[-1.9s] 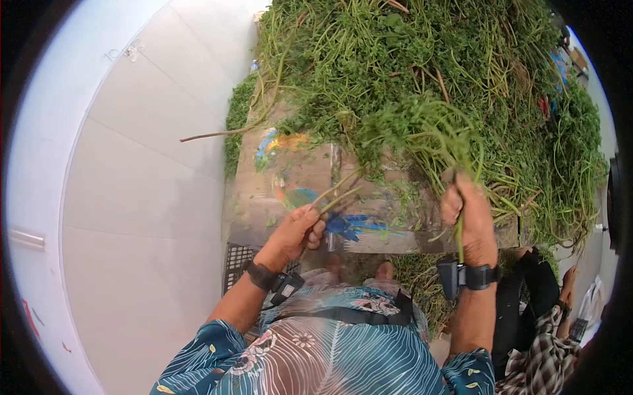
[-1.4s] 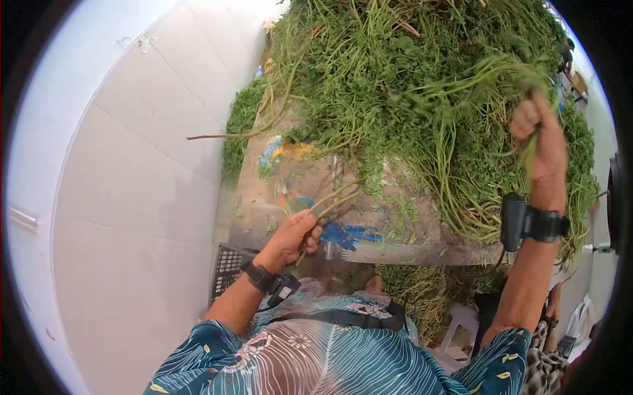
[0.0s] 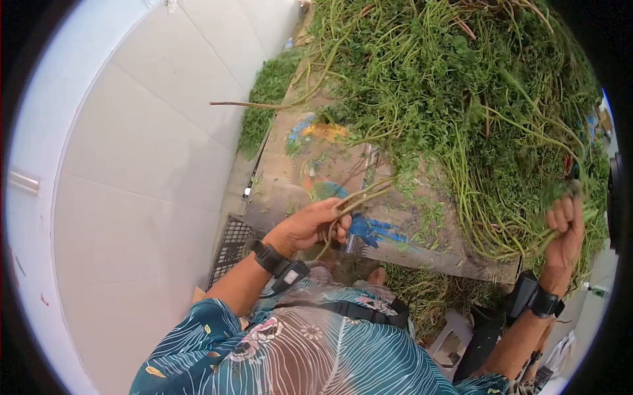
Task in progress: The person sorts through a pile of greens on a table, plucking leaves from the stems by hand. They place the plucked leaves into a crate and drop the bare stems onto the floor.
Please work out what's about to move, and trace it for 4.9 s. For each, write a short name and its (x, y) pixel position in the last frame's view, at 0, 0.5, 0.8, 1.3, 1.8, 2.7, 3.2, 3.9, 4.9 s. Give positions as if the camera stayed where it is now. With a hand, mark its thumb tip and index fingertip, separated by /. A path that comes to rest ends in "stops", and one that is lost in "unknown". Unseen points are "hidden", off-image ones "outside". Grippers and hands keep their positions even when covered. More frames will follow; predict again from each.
bunch of leafy green stems: (564, 158) (515, 203) (460, 205) (457, 200) (445, 201) (457, 193) (459, 191) (456, 184) (444, 194)
thick brownish bare stems: (351, 202) (345, 197) (359, 197) (371, 213) (360, 204) (355, 209) (363, 203) (355, 231) (390, 195)
left hand: (338, 207)/(348, 209) (337, 200)/(354, 187) (354, 205)/(363, 190) (377, 223)/(382, 222) (370, 216)/(373, 218) (369, 217)/(371, 215) (386, 214)/(388, 212) (391, 251)/(394, 243) (399, 207)/(403, 209)
right hand: (579, 201)/(572, 187) (504, 215)/(493, 216) (401, 232)/(393, 227) (402, 233)/(397, 231) (394, 245)/(390, 239) (408, 218)/(402, 220) (409, 219)/(405, 221) (414, 215)/(407, 221) (412, 243)/(403, 230)

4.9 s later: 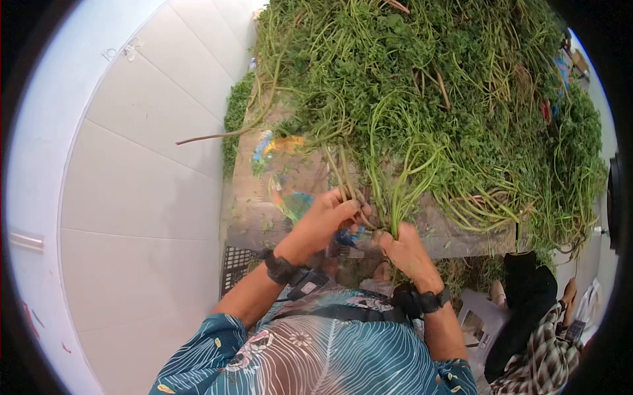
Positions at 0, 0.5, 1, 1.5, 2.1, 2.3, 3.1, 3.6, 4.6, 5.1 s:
bunch of leafy green stems: (405, 178) (405, 179) (387, 180) (383, 183) (389, 172) (392, 171) (525, 91) (505, 46) (416, 106) (374, 168)
thick brownish bare stems: (348, 193) (344, 195) (343, 200) (339, 197) (340, 206) (320, 194) (285, 204) (266, 209) hidden hidden
left hand: (358, 202)/(364, 203) (358, 207)/(364, 206) (350, 202)/(354, 208) (347, 205)/(352, 204) (355, 224)/(360, 217) (333, 202)/(344, 202) (299, 210)/(311, 220) (279, 223)/(292, 229) (218, 281)/(223, 279) (326, 226)/(334, 220)
right hand: (381, 235)/(372, 224) (381, 227)/(374, 230) (366, 240)/(362, 238) (366, 237)/(361, 231) (372, 214)/(376, 222) (365, 214)/(367, 226) (531, 113)/(525, 130) (564, 96)/(562, 120) (457, 137)/(461, 141) (376, 224)/(373, 215)

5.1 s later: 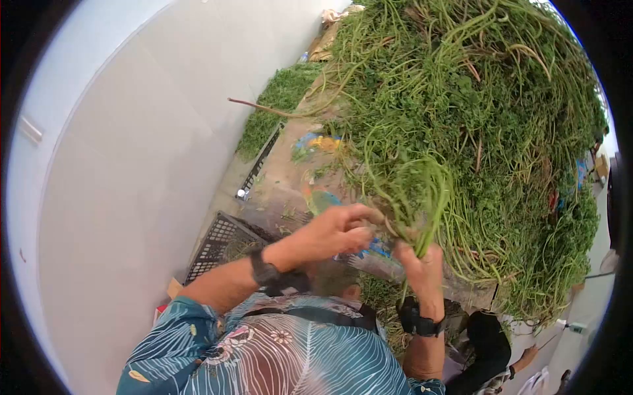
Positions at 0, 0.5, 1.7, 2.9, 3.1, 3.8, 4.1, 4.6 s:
bunch of leafy green stems: (420, 197) (438, 198) (392, 213) (379, 184) (357, 129) (299, 145) (300, 147) (298, 155)
left hand: (368, 231)/(372, 229) (358, 217)/(357, 221) (366, 238)/(374, 239) (367, 224)/(370, 227) (323, 146)/(326, 161) (278, 186)/(272, 195) (280, 185)/(275, 197) (285, 191)/(287, 190)
right hand: (403, 244)/(401, 236) (429, 241)/(423, 240) (373, 261)/(364, 263) (363, 251)/(378, 222) (373, 268)/(375, 247) (405, 254)/(405, 243) stops

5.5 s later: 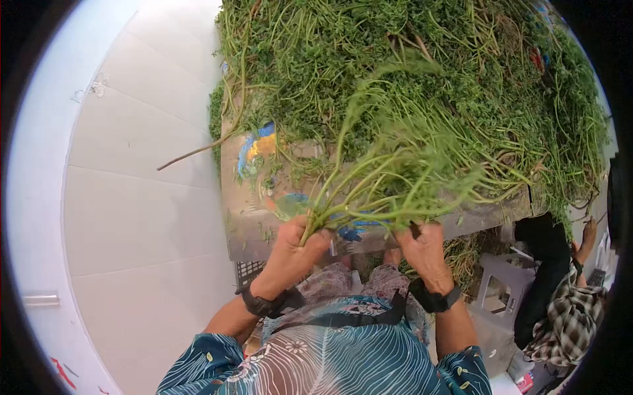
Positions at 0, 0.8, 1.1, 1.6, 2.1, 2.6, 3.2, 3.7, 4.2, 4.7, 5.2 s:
bunch of leafy green stems: (376, 178) (355, 184) (355, 184) (358, 188) (345, 177) (325, 178) (327, 181) (332, 180) (332, 181) (332, 182) (341, 185)
left hand: (327, 232)/(332, 225) (326, 231)/(326, 222) (328, 230)/(328, 218) (323, 227)/(325, 217) (318, 226)/(322, 218) (310, 227)/(311, 224) (307, 222)/(309, 214) (317, 228)/(315, 217) (318, 225)/(317, 218) (314, 221)/(320, 214) (326, 234)/(324, 224)
right hand: (400, 230)/(398, 220) (376, 267)/(371, 263) (364, 239)/(365, 220) (373, 257)/(353, 241) (411, 197)/(396, 183) (363, 236)/(358, 230) (389, 226)/(381, 219) (404, 221)/(399, 211) (407, 239)/(401, 231) (424, 242)/(422, 232) (440, 240)/(437, 231)

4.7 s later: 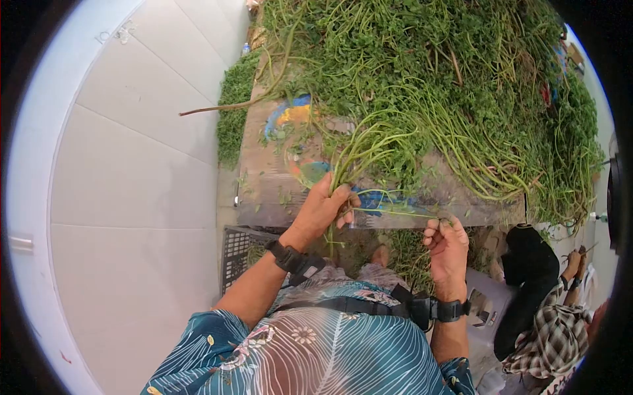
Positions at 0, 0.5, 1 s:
left hand: (347, 185)/(352, 182) (356, 200)/(354, 192) (357, 199)/(357, 189)
right hand: (443, 221)/(441, 213) (457, 221)/(454, 214) (369, 224)/(365, 208)

